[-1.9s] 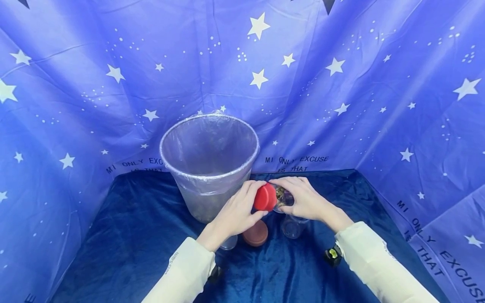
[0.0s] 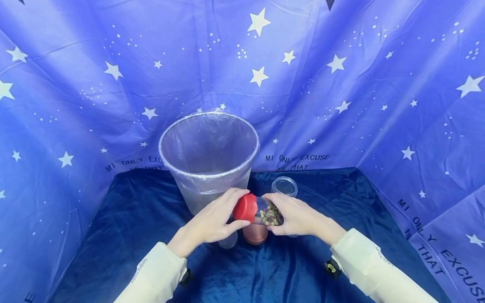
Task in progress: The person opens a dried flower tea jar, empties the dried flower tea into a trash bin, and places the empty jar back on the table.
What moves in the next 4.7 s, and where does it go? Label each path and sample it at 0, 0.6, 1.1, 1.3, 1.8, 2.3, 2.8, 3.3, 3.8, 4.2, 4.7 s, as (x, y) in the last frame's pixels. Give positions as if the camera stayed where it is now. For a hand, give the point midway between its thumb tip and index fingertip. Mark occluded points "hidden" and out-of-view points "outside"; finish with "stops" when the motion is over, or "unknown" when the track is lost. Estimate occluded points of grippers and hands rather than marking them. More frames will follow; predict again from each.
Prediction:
red jar lid: (245, 209) (247, 217) (251, 216) (252, 214) (252, 207) (248, 208) (252, 206) (255, 209) (254, 211) (253, 215) (253, 217)
clear jar of dried flower tea: (265, 213) (267, 220) (269, 219) (269, 218) (269, 214) (264, 213) (270, 212) (274, 215) (273, 217) (272, 220) (272, 222)
left hand: (255, 208) (259, 218) (262, 215) (262, 212) (259, 203) (254, 202) (258, 205) (259, 212) (262, 217) (261, 220) (262, 221)

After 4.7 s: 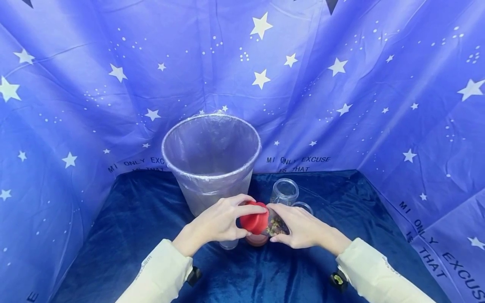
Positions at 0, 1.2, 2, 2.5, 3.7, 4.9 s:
left hand: (264, 222) (265, 213) (263, 206) (270, 213) (266, 219) (263, 208)
right hand: (275, 224) (275, 223) (276, 218) (279, 214) (277, 221) (277, 219)

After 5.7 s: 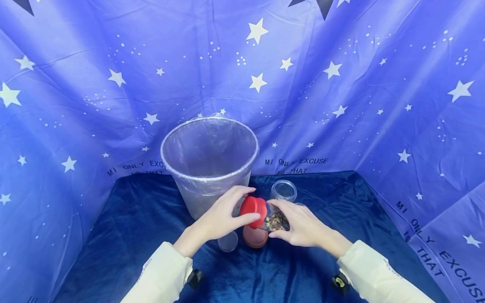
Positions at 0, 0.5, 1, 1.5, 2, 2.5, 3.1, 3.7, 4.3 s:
red jar lid: (253, 212) (257, 214) (256, 212) (256, 214) (253, 213) (250, 210) (245, 208) (245, 220) (244, 231)
clear jar of dried flower tea: (273, 218) (276, 219) (276, 218) (275, 219) (274, 219) (274, 216) (279, 205) (282, 198) (281, 199)
left hand: (263, 203) (264, 222) (266, 216) (265, 211) (262, 206) (257, 203) (253, 202) (254, 213) (255, 228)
right hand: (275, 219) (278, 219) (277, 218) (277, 219) (277, 220) (278, 217) (287, 207) (291, 199) (290, 199)

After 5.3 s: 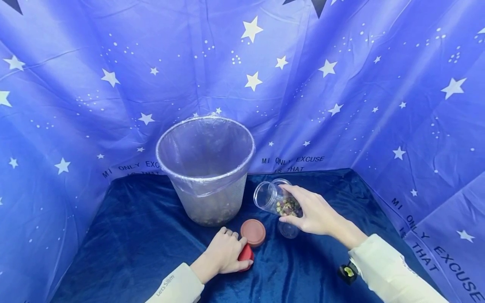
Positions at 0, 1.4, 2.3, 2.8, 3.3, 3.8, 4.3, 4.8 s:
clear jar of dried flower tea: (277, 201) (277, 202) (277, 202) (278, 199) (282, 197) (286, 195) (289, 194) (293, 191)
left hand: (253, 253) (257, 255) (258, 252) (257, 251) (252, 233) (239, 216) (215, 212) (190, 205)
right hand: (287, 203) (286, 204) (286, 204) (287, 202) (292, 199) (295, 197) (299, 197) (302, 192)

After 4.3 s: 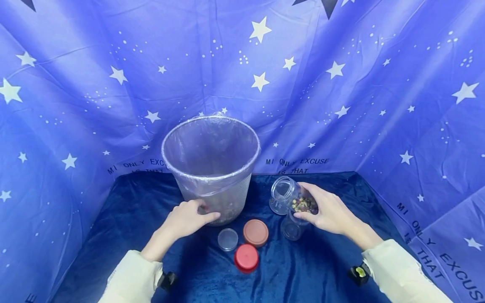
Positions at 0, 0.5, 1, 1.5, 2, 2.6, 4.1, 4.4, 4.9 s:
clear jar of dried flower tea: (294, 196) (298, 193) (302, 187) (308, 176) (307, 170) (306, 163) (288, 133) (282, 132) (272, 133)
left hand: (219, 211) (195, 204) (175, 192) (160, 165) (161, 142) (171, 145) stops
right hand: (303, 199) (307, 194) (313, 189) (318, 178) (318, 173) (315, 166) (298, 134) (291, 132) (278, 134)

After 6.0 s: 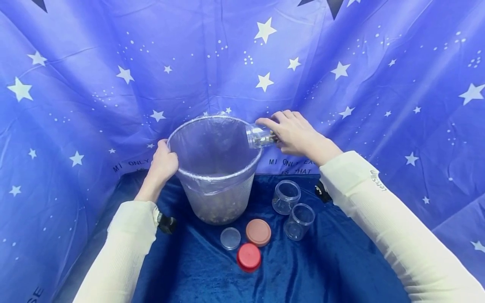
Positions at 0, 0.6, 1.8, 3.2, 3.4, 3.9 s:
clear jar of dried flower tea: (265, 136) (264, 136) (258, 137) (258, 135) (256, 135) (254, 138)

